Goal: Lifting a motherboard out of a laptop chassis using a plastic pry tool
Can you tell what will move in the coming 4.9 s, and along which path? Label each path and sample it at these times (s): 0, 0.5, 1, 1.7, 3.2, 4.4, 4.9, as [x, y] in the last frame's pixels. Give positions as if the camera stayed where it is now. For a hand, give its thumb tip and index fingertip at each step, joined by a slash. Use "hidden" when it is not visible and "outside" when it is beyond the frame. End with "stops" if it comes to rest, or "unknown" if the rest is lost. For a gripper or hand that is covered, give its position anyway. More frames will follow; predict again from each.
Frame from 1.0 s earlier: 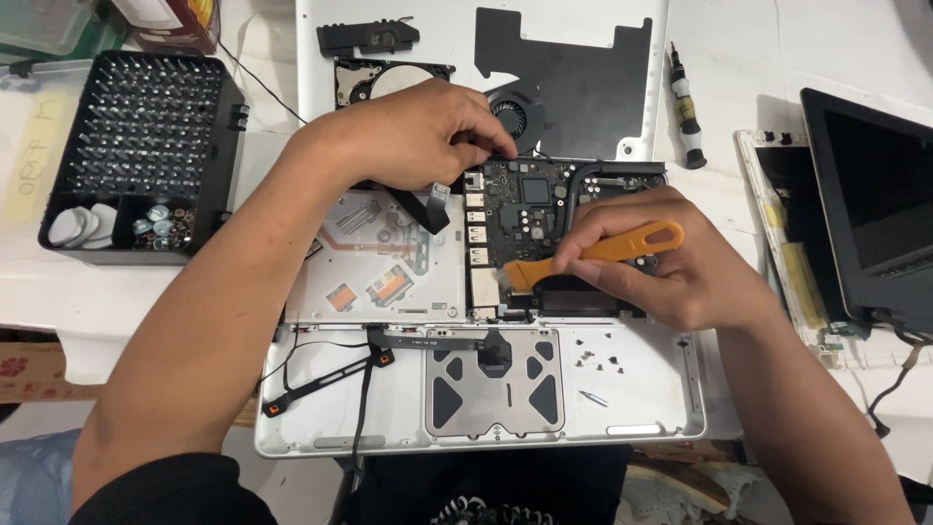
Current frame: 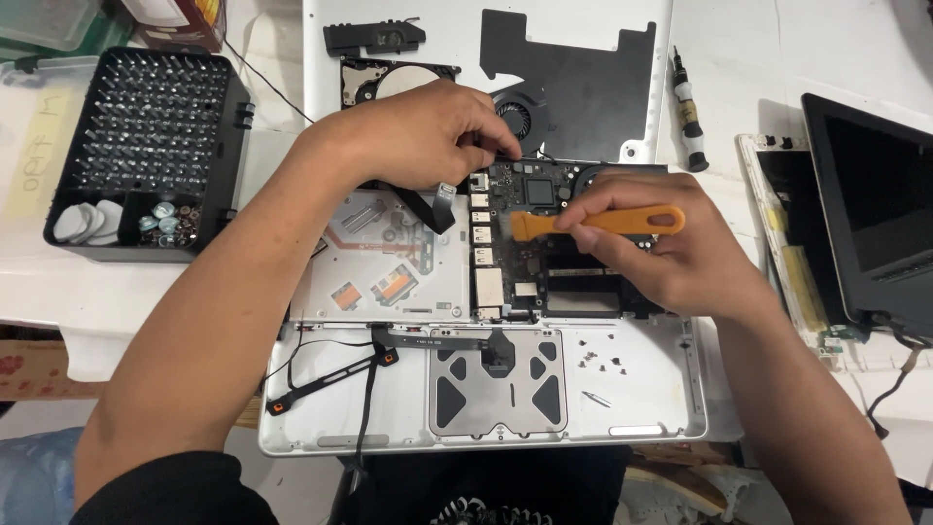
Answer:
dark laptop motherboard: [563, 238] [563, 238] [563, 238] [571, 239] [593, 200] [637, 46] [601, 44]
orange plastic brush tool: [595, 223] [635, 219] [734, 112] [658, 136] [758, 95] [914, 83] [754, 90]
left hand: [487, 157]/[516, 160] [486, 156]/[515, 161] [487, 139]/[507, 139] [489, 171]/[488, 169] [535, 143]/[527, 123] outside outside/[520, 11]
right hand: [578, 233]/[560, 229] [615, 230]/[598, 231] [696, 111]/[698, 110] [640, 178]/[635, 168] [702, 135]/[729, 144] [751, 105]/[833, 132] [731, 114]/[737, 100]

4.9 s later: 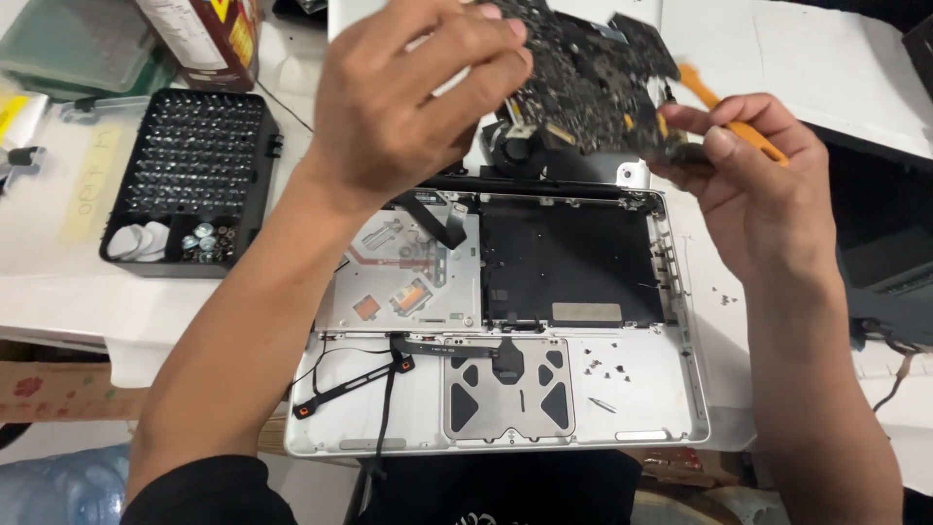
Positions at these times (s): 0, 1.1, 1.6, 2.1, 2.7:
dark laptop motherboard: [590, 80] [665, 181] [676, 150] [689, 114] [686, 104]
right hand: [710, 138]/[715, 125] [756, 181]/[747, 208] unknown

